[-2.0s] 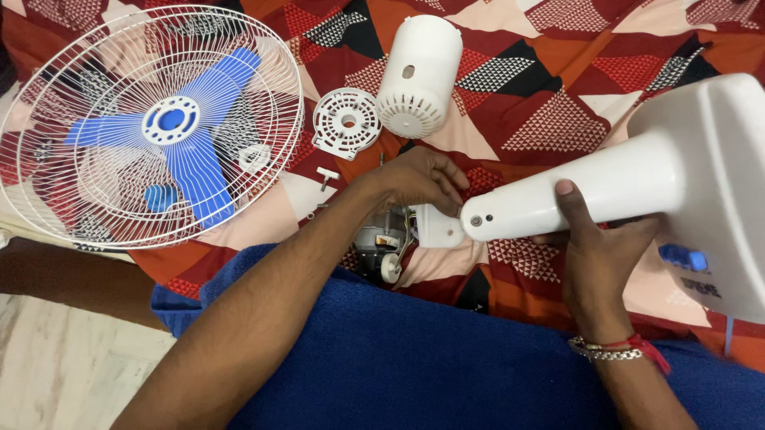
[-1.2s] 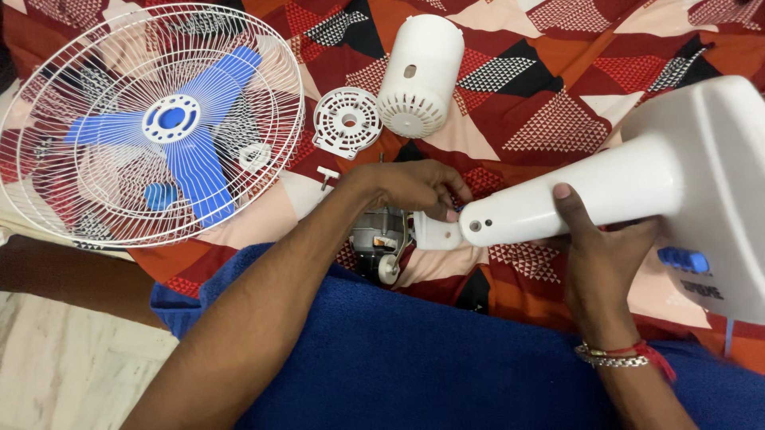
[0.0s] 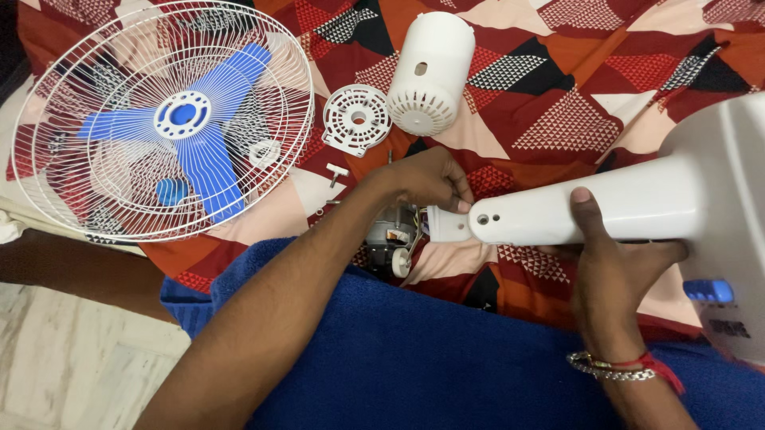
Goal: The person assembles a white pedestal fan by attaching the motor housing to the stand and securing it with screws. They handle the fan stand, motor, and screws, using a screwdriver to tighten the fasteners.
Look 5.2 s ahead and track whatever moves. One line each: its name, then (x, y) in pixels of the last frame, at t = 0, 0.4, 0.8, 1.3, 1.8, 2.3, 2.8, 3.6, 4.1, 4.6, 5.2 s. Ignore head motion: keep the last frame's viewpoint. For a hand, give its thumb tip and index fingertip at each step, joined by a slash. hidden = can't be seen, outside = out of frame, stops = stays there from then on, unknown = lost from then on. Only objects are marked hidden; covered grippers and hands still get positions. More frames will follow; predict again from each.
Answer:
white fan stand with base: (663, 201) (656, 209) (658, 205) (657, 199) (655, 195) (654, 197) (654, 203) (654, 200) (650, 181) (658, 143) (654, 136)
fan motor with white bracket: (404, 233) (406, 234) (407, 234) (407, 233) (406, 235) (405, 236) (407, 242) (408, 237) (408, 241) (429, 251) (425, 249)
left hand: (463, 214)/(466, 207) (454, 212)/(467, 208) (459, 215)/(476, 203) (465, 212)/(482, 204) (466, 217)/(483, 206) (466, 210)/(483, 211) (512, 190)/(480, 218) (492, 227)/(500, 175) (437, 246)/(452, 212) (486, 262)/(483, 214) (479, 260)/(476, 211)
right hand: (579, 199)/(676, 204) (566, 207)/(662, 217) (567, 201)/(651, 201) (568, 208)/(652, 208) (566, 200)/(647, 201) (563, 207)/(649, 206) (564, 209)/(644, 203) (568, 207)/(641, 195) (577, 198)/(620, 178) (597, 179)/(636, 152) (582, 175)/(615, 149)

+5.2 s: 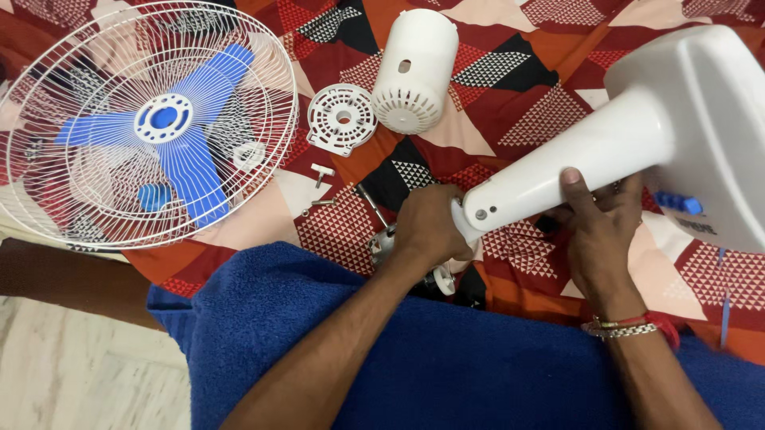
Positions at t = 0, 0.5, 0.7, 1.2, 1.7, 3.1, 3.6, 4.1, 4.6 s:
white fan stand with base: (636, 131) (634, 124) (628, 124) (632, 152) (636, 147) (604, 133) (592, 133) stops
fan motor with white bracket: (415, 248) (413, 250) (410, 251) (407, 250) (409, 247) (416, 257) (412, 261) (403, 260) (403, 260)
left hand: (469, 258)/(465, 209) (466, 259)/(465, 209) (463, 260)/(464, 211) (461, 254)/(460, 207) (464, 252)/(462, 203) (463, 236)/(457, 194) (466, 214)/(447, 158) (332, 173)/(325, 168) (361, 164)/(348, 152)
right hand: (568, 170)/(598, 144) (578, 170)/(609, 137) (570, 173)/(604, 137) (563, 183)/(602, 160) (562, 183)/(609, 150) (755, 234)/(747, 253) (551, 216)/(557, 218) (493, 247)/(502, 239) (544, 213)/(548, 208)

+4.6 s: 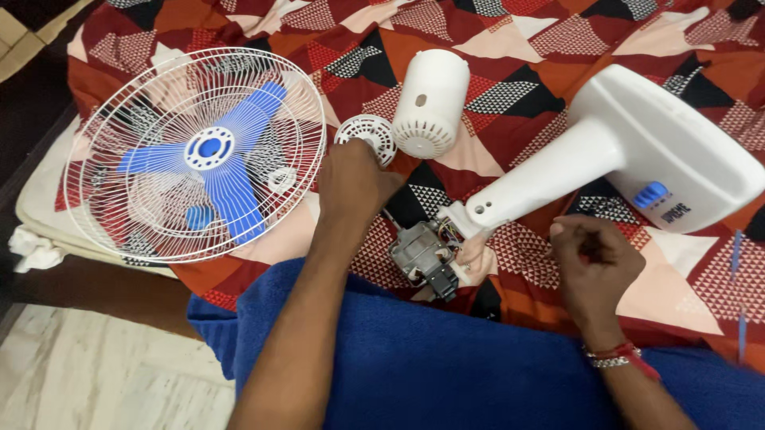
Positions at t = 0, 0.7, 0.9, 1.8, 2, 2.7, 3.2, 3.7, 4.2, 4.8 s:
white fan stand with base: (600, 152) (600, 152) (600, 152) (614, 165) (614, 167) (612, 171) (616, 173) (612, 170) (614, 173) (606, 175)
fan motor with white bracket: (429, 253) (429, 253) (429, 253) (439, 271) (441, 274) (436, 268) (436, 268) (436, 268) (441, 274) (434, 271)
long metal bolt: hidden (519, 235) (556, 222) (493, 223) (496, 227) (490, 233) (492, 235) (490, 233) hidden hidden
left hand: (391, 182)/(379, 172) (507, 238)/(512, 224) (479, 219)/(468, 173) (486, 258)/(481, 216) (487, 258)/(482, 220) (495, 250)/(488, 220) (498, 251)/(485, 222) (488, 257)/(482, 224) (505, 243)/(488, 232) (510, 231)/(510, 208)
right hand: (557, 224)/(561, 220) (531, 246)/(523, 228) (554, 223)/(563, 209) (506, 228)/(511, 232) (512, 230)/(519, 234) (500, 244)/(503, 242) (494, 252)/(502, 243) (507, 257)/(505, 235) (546, 243)/(547, 223) (357, 216)/(340, 213)

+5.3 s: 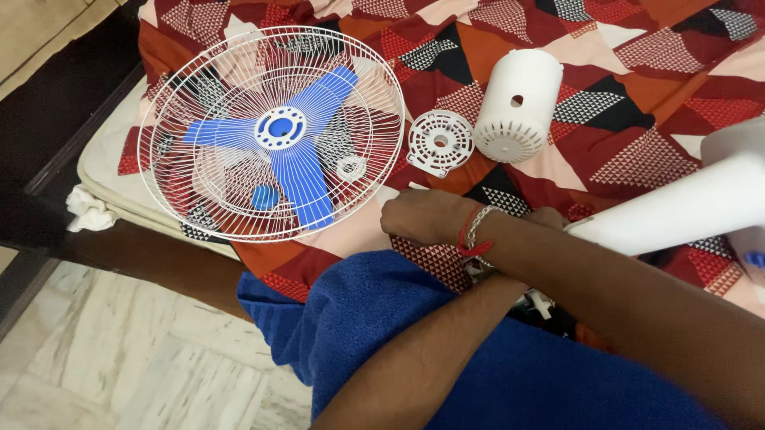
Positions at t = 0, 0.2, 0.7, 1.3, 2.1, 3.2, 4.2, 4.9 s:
white fan stand with base: (711, 199) (710, 199) (728, 198) (747, 204) (747, 209) (739, 200) (742, 202) (746, 200)
fan motor with white bracket: (521, 294) (520, 293) (518, 286) (512, 288) (514, 292) (509, 286) (506, 285) (501, 283)
small metal nut: (469, 240) (501, 244) (595, 255) hidden hidden hidden hidden hidden
left hand: (588, 251)/(584, 225) (589, 253)/(585, 225) (583, 255)/(567, 239) (573, 267)/(559, 237) (569, 287)/(561, 237) (566, 276)/(555, 235) (568, 279)/(547, 247) (571, 277)/(551, 250)
right hand: (400, 230)/(402, 228) (392, 227)/(392, 225) (635, 236)/(622, 228) (599, 272)/(582, 264) (573, 267)/(575, 250) (584, 279)/(580, 246) (568, 289)/(581, 239) (695, 320)/(690, 314)

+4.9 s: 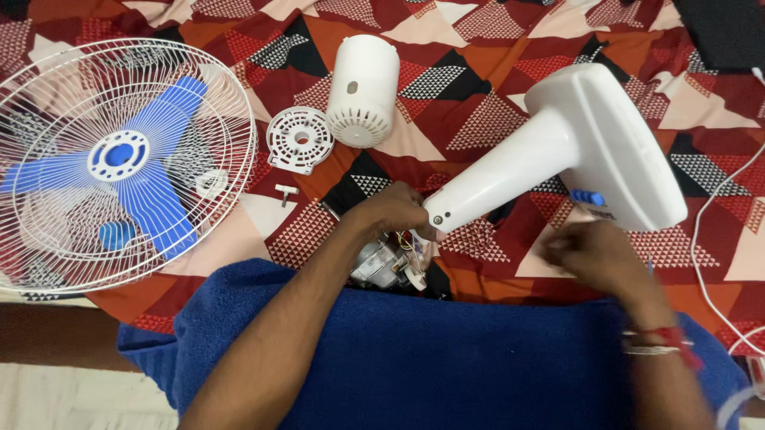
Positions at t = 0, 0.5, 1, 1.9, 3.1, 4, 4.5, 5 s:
small blue screwdriver: (647, 282) (647, 282) (652, 276) (665, 248) (513, 207) (436, 227) (428, 234) (425, 234)
right hand: (550, 253)/(548, 249) (658, 268)/(673, 279) (650, 261)/(659, 263) (664, 217)/(666, 217) (514, 208)/(521, 196) (444, 237)/(445, 221) (439, 239)/(450, 238) (455, 251)/(452, 236)

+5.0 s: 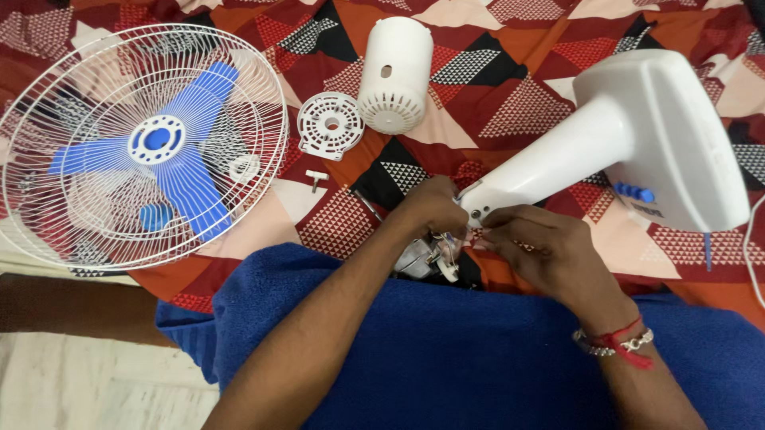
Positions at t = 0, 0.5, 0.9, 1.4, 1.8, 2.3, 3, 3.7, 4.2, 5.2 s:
right hand: (494, 243)/(492, 227) (481, 238)/(493, 232) (495, 242)/(488, 236) (484, 232)/(498, 236) (484, 237)/(489, 235) (494, 243)/(487, 237) (486, 234)/(495, 228) stops

